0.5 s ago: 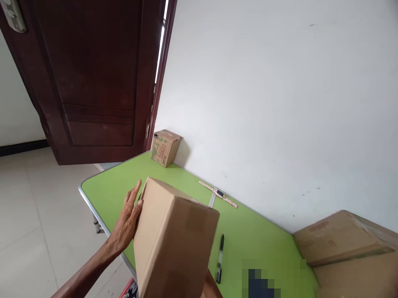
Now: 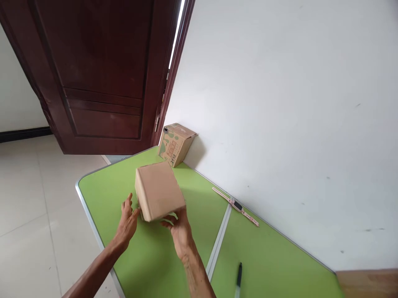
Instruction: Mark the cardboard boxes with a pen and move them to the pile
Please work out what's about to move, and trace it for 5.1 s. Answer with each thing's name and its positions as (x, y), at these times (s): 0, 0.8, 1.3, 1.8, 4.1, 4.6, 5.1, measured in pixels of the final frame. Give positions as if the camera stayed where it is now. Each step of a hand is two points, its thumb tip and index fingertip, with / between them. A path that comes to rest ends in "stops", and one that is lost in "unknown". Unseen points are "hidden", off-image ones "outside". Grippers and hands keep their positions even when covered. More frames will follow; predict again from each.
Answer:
small plain cardboard box: (160, 191) (164, 148) (159, 146) stops
right hand: (182, 200)/(167, 200) (178, 159)/(174, 161) (174, 218)/(166, 220) unknown

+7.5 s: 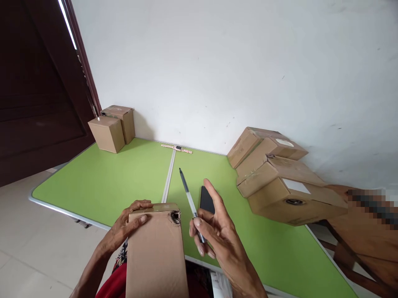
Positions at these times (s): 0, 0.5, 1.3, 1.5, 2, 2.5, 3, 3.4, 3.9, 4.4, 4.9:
taped cardboard box with torn corner: (157, 252) (156, 247) (157, 259) (157, 262) (158, 262) (156, 262) (158, 255) (157, 259) (157, 258) (156, 263) (146, 275)
black and clear pen: (192, 204) (214, 216) (223, 236) (213, 231) (212, 231) (196, 184) (185, 185) (186, 192) stops
left hand: (146, 214)/(153, 208) (147, 214)/(149, 200) (165, 226)/(160, 203) (166, 225)/(158, 209) (166, 227)/(159, 211) (164, 226)/(157, 210) (162, 226)/(156, 209) (163, 224)/(156, 209) (162, 224)/(157, 209) (161, 225)/(156, 209) (160, 227)/(156, 213)
right hand: (196, 212)/(198, 185) (224, 213)/(220, 221) (200, 221)/(197, 223) (193, 219)/(190, 220) (188, 219)/(185, 222) (187, 185)/(190, 195) (180, 193)/(185, 191) (199, 211)/(218, 213) (203, 208)/(206, 209) (229, 231)/(192, 228) (194, 233)/(166, 233)

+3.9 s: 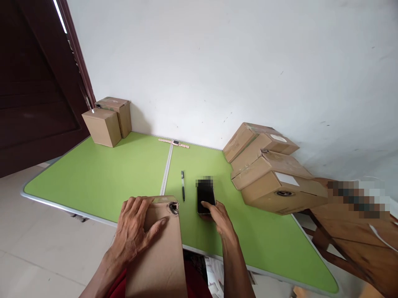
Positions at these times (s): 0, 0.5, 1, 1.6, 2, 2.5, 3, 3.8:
taped cardboard box with torn corner: (157, 248) (163, 264) (153, 276) (166, 274) (160, 249) (152, 240) (102, 244) (77, 140)
black smartphone: (206, 196) (215, 233) (189, 243) (209, 209) (206, 203) (205, 205) (205, 212) (205, 212)
left hand: (161, 217)/(156, 203) (161, 218)/(155, 203) (160, 220)/(155, 207) (151, 215)/(146, 193) (126, 209)/(130, 192) (127, 215)/(138, 205) (94, 223)/(118, 204) (104, 166)/(72, 165)
right hand: (200, 200)/(202, 201) (227, 221)/(191, 219) (194, 225)/(166, 225) (220, 205)/(205, 208) (215, 198)/(209, 208) (215, 210)/(213, 213) (157, 238)/(155, 222) (112, 160)/(113, 160)

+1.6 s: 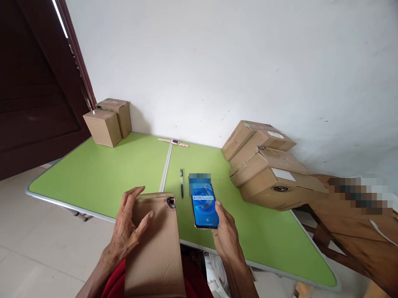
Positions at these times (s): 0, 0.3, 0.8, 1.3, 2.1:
taped cardboard box with torn corner: (154, 247) (154, 234) (148, 229) (101, 227) (79, 139)
left hand: (150, 210)/(145, 189) (126, 205)/(130, 190) (127, 210)/(138, 202) (95, 215)/(118, 200) (105, 164)/(75, 164)
right hand: (216, 200)/(203, 204) (213, 195)/(208, 205) (214, 206)/(212, 209) (155, 232)/(154, 217) (113, 158)/(114, 159)

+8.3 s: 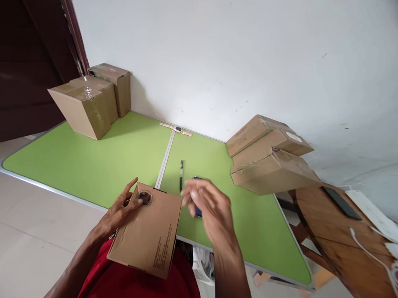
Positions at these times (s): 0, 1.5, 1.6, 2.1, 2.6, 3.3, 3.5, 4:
flat cardboard box with white label and round hole: (148, 230) (154, 245) (153, 245) (153, 243) (156, 237) (159, 227) (158, 230) (156, 233)
black and clear pen: (182, 175) (177, 207) (176, 207) (173, 208) (202, 180) (183, 168) (184, 173) (184, 173)
black smartphone: (198, 207) (198, 207) (198, 207) (198, 207) (198, 207) (198, 207) (198, 207) (206, 199)
left hand: (142, 196)/(136, 180) (146, 216)/(145, 185) (146, 216)/(145, 185) (145, 212)/(144, 187) (145, 201)/(142, 191) (145, 205)/(142, 186) (145, 211)/(142, 185) (144, 214)/(142, 185)

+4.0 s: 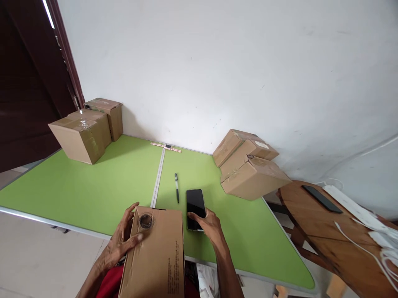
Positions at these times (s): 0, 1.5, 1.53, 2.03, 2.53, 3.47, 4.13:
flat cardboard box with white label and round hole: (154, 252) (135, 271) (134, 271) (152, 254) (152, 254) (138, 212) (133, 194)
black smartphone: (196, 209) (148, 243) (150, 244) (199, 210) (201, 204) stops
left hand: (141, 232)/(138, 204) (138, 241)/(141, 203) (138, 242)/(141, 203) (145, 232)/(139, 203) (145, 230)/(138, 203) (123, 224)/(94, 202) (106, 194)/(105, 179)
right hand: (189, 212)/(196, 208) (171, 225)/(139, 235) (172, 225)/(140, 235) (210, 203)/(192, 202) (204, 195)/(200, 203) (133, 264)/(146, 211) (120, 226)/(127, 212)

